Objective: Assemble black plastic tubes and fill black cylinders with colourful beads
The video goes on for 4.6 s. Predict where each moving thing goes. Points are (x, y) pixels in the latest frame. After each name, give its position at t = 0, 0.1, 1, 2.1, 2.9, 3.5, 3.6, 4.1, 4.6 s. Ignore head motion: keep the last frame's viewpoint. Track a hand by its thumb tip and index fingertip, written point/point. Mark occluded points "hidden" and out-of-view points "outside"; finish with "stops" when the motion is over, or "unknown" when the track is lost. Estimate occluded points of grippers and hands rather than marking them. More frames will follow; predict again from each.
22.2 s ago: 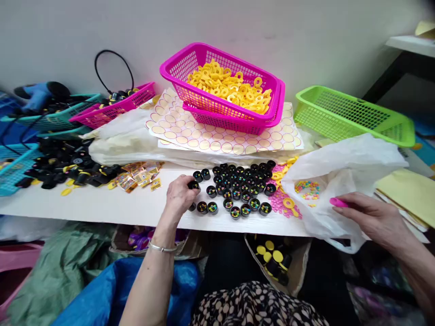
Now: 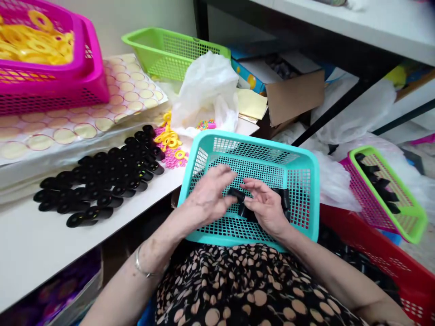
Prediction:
black plastic tube: (236, 195) (238, 200) (232, 192) (228, 189) (231, 193) (219, 176) (219, 178) (220, 188) (218, 189)
black plastic tube: hidden hidden (270, 198) (255, 186) (248, 192) hidden hidden hidden hidden
black plastic tube: hidden hidden hidden hidden hidden hidden hidden (253, 194) (258, 185)
left hand: (230, 193)/(239, 176) (238, 212)/(248, 200) (239, 205)/(236, 190) (236, 201)/(236, 186) (241, 204)/(243, 190) (231, 187)/(225, 171) (230, 190)/(224, 176) (239, 199)/(230, 192) (237, 201)/(231, 189)
right hand: (245, 202)/(246, 188) (247, 204)/(247, 190) (272, 196)/(266, 192) (252, 195)/(247, 181) (241, 204)/(240, 193) (259, 208)/(251, 207) (262, 207)/(255, 207) (258, 199)/(252, 190) (260, 191)/(255, 188)

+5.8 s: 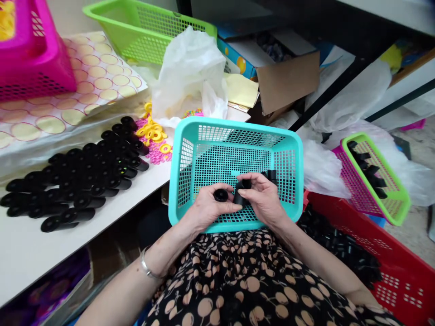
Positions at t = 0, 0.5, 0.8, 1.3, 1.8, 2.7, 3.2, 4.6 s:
black plastic tube: (220, 195) (212, 192) (209, 190) (213, 194) (213, 194) (209, 192) (209, 192) (70, 253)
black plastic tube: (239, 198) (232, 197) (230, 195) (231, 199) (228, 193) (224, 194) (223, 196) (92, 227)
black plastic tube: (245, 185) (241, 181) (242, 181) (239, 182) (237, 182) (236, 186) (235, 188) (220, 207)
left hand: (243, 209)/(235, 193) (234, 208)/(229, 186) (232, 205)/(226, 185) (234, 209)/(230, 193) (233, 204)/(225, 181) (231, 203)/(218, 182) (233, 207)/(222, 184) (126, 226)/(96, 218)
right hand: (239, 192)/(243, 178) (244, 183)/(246, 175) (247, 181)/(246, 174) (240, 185)/(244, 174) (237, 188)/(236, 173) (225, 210)/(220, 181) (235, 193)/(231, 179) (221, 201)/(216, 200)

